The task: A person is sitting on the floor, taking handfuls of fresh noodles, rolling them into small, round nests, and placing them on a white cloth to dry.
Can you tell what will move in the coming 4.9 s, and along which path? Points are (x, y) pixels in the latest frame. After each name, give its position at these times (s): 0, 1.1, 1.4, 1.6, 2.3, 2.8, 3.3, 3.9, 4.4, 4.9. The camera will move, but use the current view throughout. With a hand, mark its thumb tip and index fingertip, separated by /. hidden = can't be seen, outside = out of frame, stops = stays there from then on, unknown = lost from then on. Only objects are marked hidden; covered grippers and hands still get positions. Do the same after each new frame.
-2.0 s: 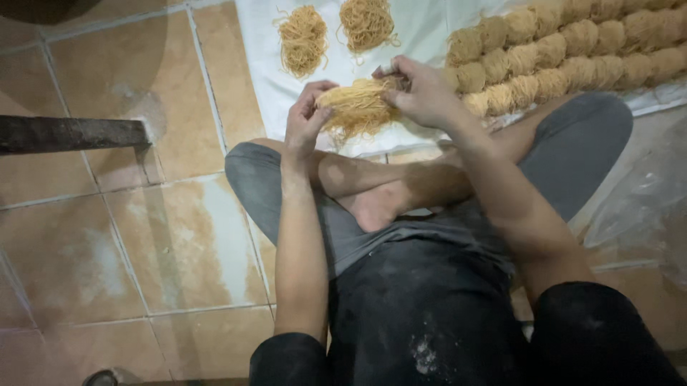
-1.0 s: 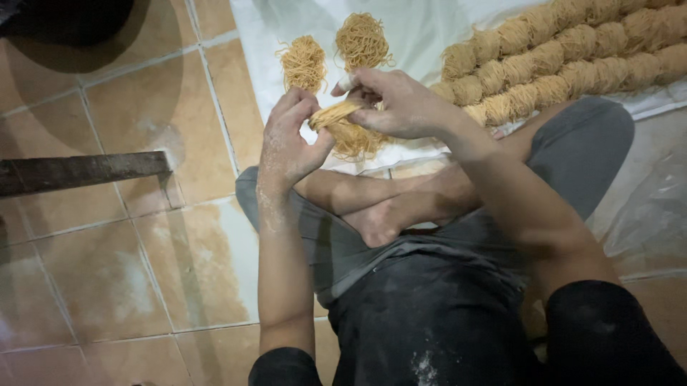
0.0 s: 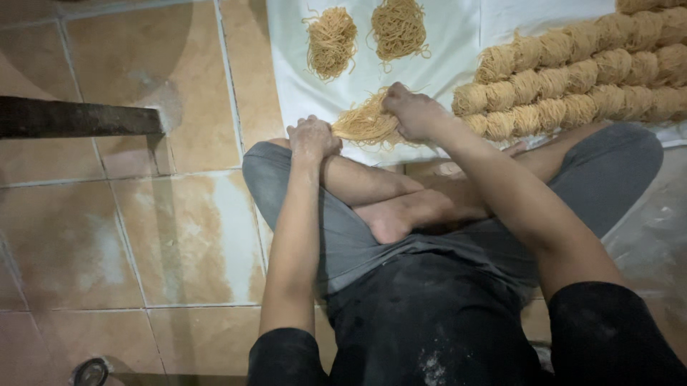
bunch of fresh yellow noodles: (368, 120) (376, 95) (371, 64) (377, 75) (321, 90) (298, 97) (287, 95) (314, 98) (374, 109) (371, 101)
left hand: (338, 140)/(332, 138) (368, 96)/(389, 41) (393, 100)/(395, 43) (393, 117)/(399, 39) (353, 80)/(341, 83) (325, 86)/(318, 89) (315, 80)/(305, 86) (320, 82)/(345, 91) (365, 81)/(395, 85) (405, 123)/(403, 93)
right hand: (399, 132)/(384, 119) (372, 121)/(355, 72) (376, 119)/(352, 35) (390, 100)/(372, 49) (359, 114)/(351, 102) (385, 141)/(385, 138) (416, 140)/(404, 138) (435, 117)/(414, 109) (407, 116)/(377, 94) (397, 114)/(371, 79)

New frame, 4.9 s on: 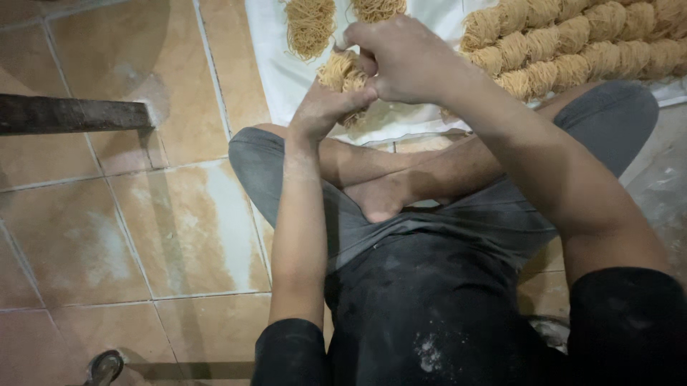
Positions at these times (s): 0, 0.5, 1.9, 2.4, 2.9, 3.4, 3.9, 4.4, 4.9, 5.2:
bunch of fresh yellow noodles: (343, 75) (292, 77) (275, 71) (316, 51) (315, 48) (267, 60) (259, 70) (311, 86) (317, 73) (338, 73)
left hand: (378, 95)/(375, 64) (316, 70)/(312, 73) (294, 60)/(292, 53) (336, 43)/(342, 33) (351, 46)/(346, 41) (297, 46)/(296, 46) (283, 55)/(277, 46) (306, 60)/(317, 60) (343, 61)/(339, 72) (370, 71)/(364, 87)
right hand: (372, 87)/(343, 53) (405, 111)/(404, 88) (402, 93)/(394, 83) (356, 83)/(355, 58) (348, 59)/(347, 38) (367, 132)/(359, 120) (363, 134)/(351, 125) (364, 97)/(367, 77) (360, 110)/(362, 91) (372, 114)/(357, 57)

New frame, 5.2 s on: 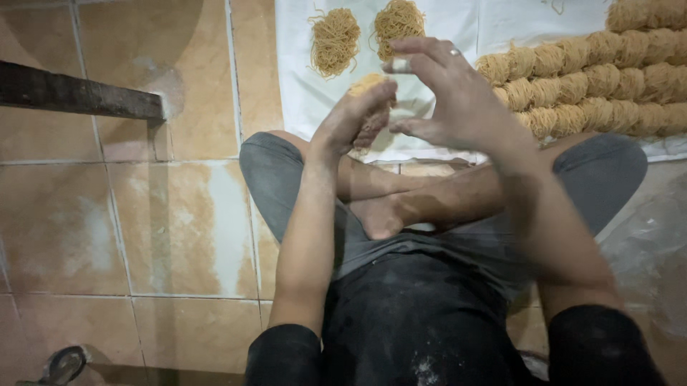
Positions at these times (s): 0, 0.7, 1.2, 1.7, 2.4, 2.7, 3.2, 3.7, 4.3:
bunch of fresh yellow noodles: (368, 90) (400, 100) (379, 94) (378, 105) (376, 99) (370, 104) (372, 106) (386, 114) (370, 111)
left hand: (399, 92)/(390, 106) (392, 64)/(392, 93) (368, 64)/(386, 67) (383, 69)/(407, 69) (361, 71)/(383, 79) (362, 79)/(380, 91) (358, 82)/(383, 95) (379, 87)/(390, 98) (367, 99)/(373, 110)
right hand: (395, 131)/(390, 78) (407, 108)/(405, 97) (386, 122)/(385, 113) (391, 129)/(401, 99) (384, 111)/(386, 103) (366, 115)/(386, 119) (380, 145)/(376, 137) (387, 137)/(384, 106) (379, 119)/(382, 120)

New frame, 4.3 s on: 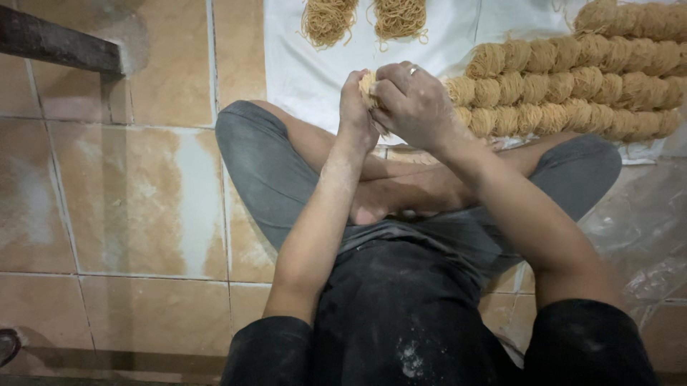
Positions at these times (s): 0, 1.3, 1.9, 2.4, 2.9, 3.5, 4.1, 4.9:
bunch of fresh yellow noodles: (370, 90) (371, 89) (366, 89) (362, 97) (357, 100) (373, 108) (417, 91) (505, 51)
left hand: (366, 76)/(372, 89) (364, 65)/(376, 71) (363, 59)/(369, 82) (349, 68)/(363, 83) (347, 72)/(374, 95) (384, 87)/(394, 96) (409, 68)/(416, 76) (479, 75)/(504, 47)
right hand: (381, 100)/(385, 101) (375, 106)/(374, 78) (371, 120)/(373, 109) (368, 115)/(366, 96) (365, 135)/(368, 132) (370, 115)/(374, 107) (447, 135)/(443, 116) (563, 54)/(571, 44)

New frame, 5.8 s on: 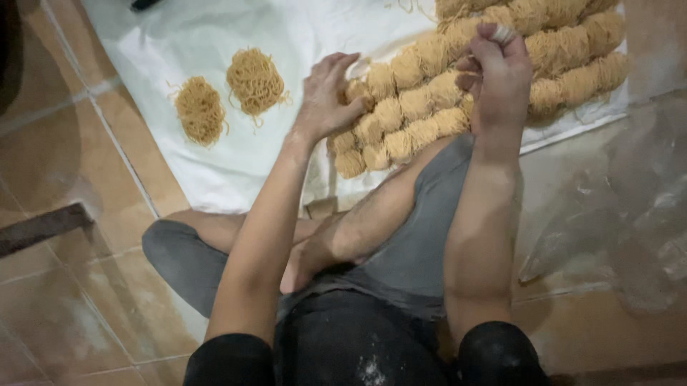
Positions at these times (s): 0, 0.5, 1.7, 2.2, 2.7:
bunch of fresh yellow noodles: (357, 93) (326, 115) stops
left hand: (365, 108)/(362, 65) (318, 193)/(314, 173) (166, 243)/(148, 241) unknown
right hand: (478, 44)/(480, 42) (413, 114)/(400, 115) (450, 163)/(448, 155) (502, 130)/(507, 114) (559, 80)/(583, 61)

